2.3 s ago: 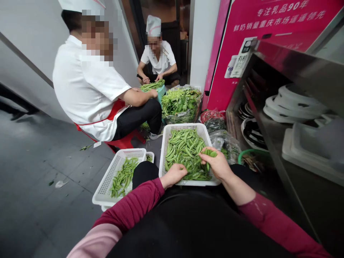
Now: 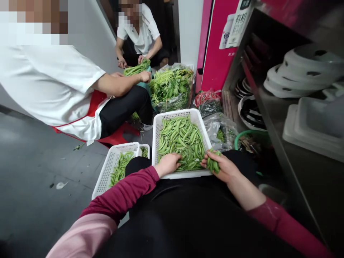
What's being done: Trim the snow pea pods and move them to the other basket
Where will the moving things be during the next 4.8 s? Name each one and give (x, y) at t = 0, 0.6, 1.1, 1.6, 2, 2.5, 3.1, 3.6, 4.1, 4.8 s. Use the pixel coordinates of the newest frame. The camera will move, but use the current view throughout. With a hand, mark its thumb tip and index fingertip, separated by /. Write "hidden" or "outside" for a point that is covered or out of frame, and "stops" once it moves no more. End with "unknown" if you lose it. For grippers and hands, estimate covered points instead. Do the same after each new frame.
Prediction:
handful of green snow pea pods: (213, 163) (197, 162) (200, 163) (204, 171) (206, 169) (208, 146) (203, 164) (200, 163) (205, 170) (195, 155)
left hand: (182, 165)/(183, 161) (188, 145)/(187, 150) (191, 166)/(189, 168) (173, 152)/(175, 156) (188, 165)/(187, 162) (183, 151)/(185, 158) (192, 152)/(188, 155) (192, 167)/(191, 168) (175, 146)/(177, 151) (186, 153)/(185, 158)
right hand: (207, 153)/(208, 154) (188, 158)/(189, 157) (192, 155)/(195, 156) (195, 167)/(195, 165) (199, 166)/(196, 166) (200, 142)/(200, 142) (194, 160)/(195, 157) (193, 155)/(196, 157) (196, 167)/(192, 165) (191, 158)/(189, 156)

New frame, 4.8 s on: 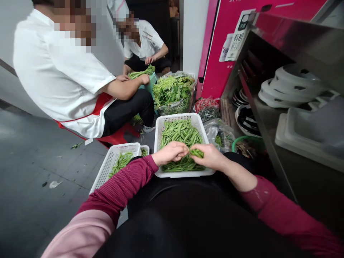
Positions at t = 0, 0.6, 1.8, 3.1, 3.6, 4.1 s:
left hand: (188, 151)/(187, 156) (182, 158)/(178, 165) (186, 161)/(185, 165) unknown
right hand: (192, 156)/(190, 154) (189, 154)/(190, 152) (195, 153)/(197, 148) unknown

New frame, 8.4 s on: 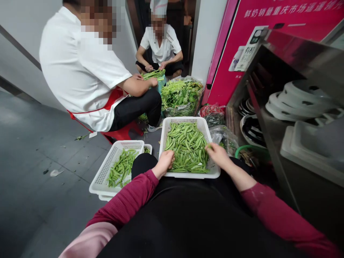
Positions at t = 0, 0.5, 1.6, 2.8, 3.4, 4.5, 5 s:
handful of green snow pea pods: (209, 147) (194, 157) (217, 152) hidden (200, 157) (208, 153) (209, 151)
left hand: (176, 152)/(174, 158) (183, 160)/(182, 165) (181, 160)/(184, 164) (181, 156)/(184, 158) (192, 157)/(190, 163) (192, 164)/(192, 168) (186, 152)/(184, 158)
right hand: (205, 149)/(204, 149) (191, 160)/(192, 159) (211, 148)/(211, 147) (199, 148)/(200, 149) (195, 157)/(195, 156) (201, 153)/(202, 150) (205, 141)/(202, 146)

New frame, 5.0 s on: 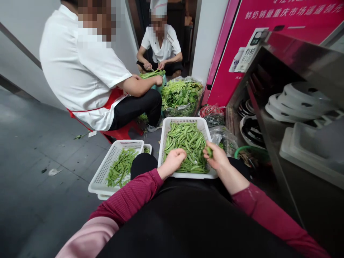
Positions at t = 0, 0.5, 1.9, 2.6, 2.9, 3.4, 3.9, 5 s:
handful of green snow pea pods: (209, 151) hidden (197, 167) (210, 172) (201, 178) (205, 148) (208, 163) (211, 175)
left hand: (186, 152)/(184, 158) (184, 159)/(180, 166) (193, 168)/(194, 173) (194, 171)/(190, 170) (192, 179)/(189, 182) (181, 156)/(176, 164) (192, 165)/(193, 166) (191, 167)/(193, 164)
right hand: (205, 141)/(202, 147) (193, 160)/(193, 160) (193, 159)/(198, 164) (206, 169)/(207, 175) (197, 185)/(199, 185) (199, 149)/(199, 148) (201, 158)/(205, 159) (205, 171)/(203, 168)

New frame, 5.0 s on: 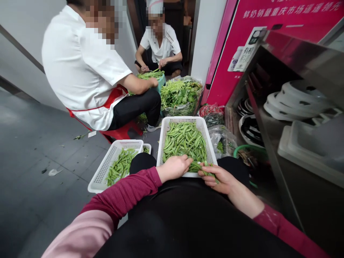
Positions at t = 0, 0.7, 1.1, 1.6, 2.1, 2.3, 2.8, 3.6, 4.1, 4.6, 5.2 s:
handful of green snow pea pods: (209, 174) (205, 147) (206, 153) (208, 159) (202, 162) (198, 158) (206, 168) (195, 161) hidden hidden (204, 164)
left hand: (189, 166)/(191, 163) (188, 157)/(186, 160) (183, 158)/(177, 165) (186, 164)/(188, 167) (192, 166)/(192, 169) (188, 161)/(188, 164) (188, 161)/(194, 153) (189, 165)/(185, 167) (182, 152)/(177, 160) (186, 160)/(186, 163) (194, 161)/(195, 165)
right hand: (203, 170)/(201, 167) (206, 139)/(203, 139) unknown

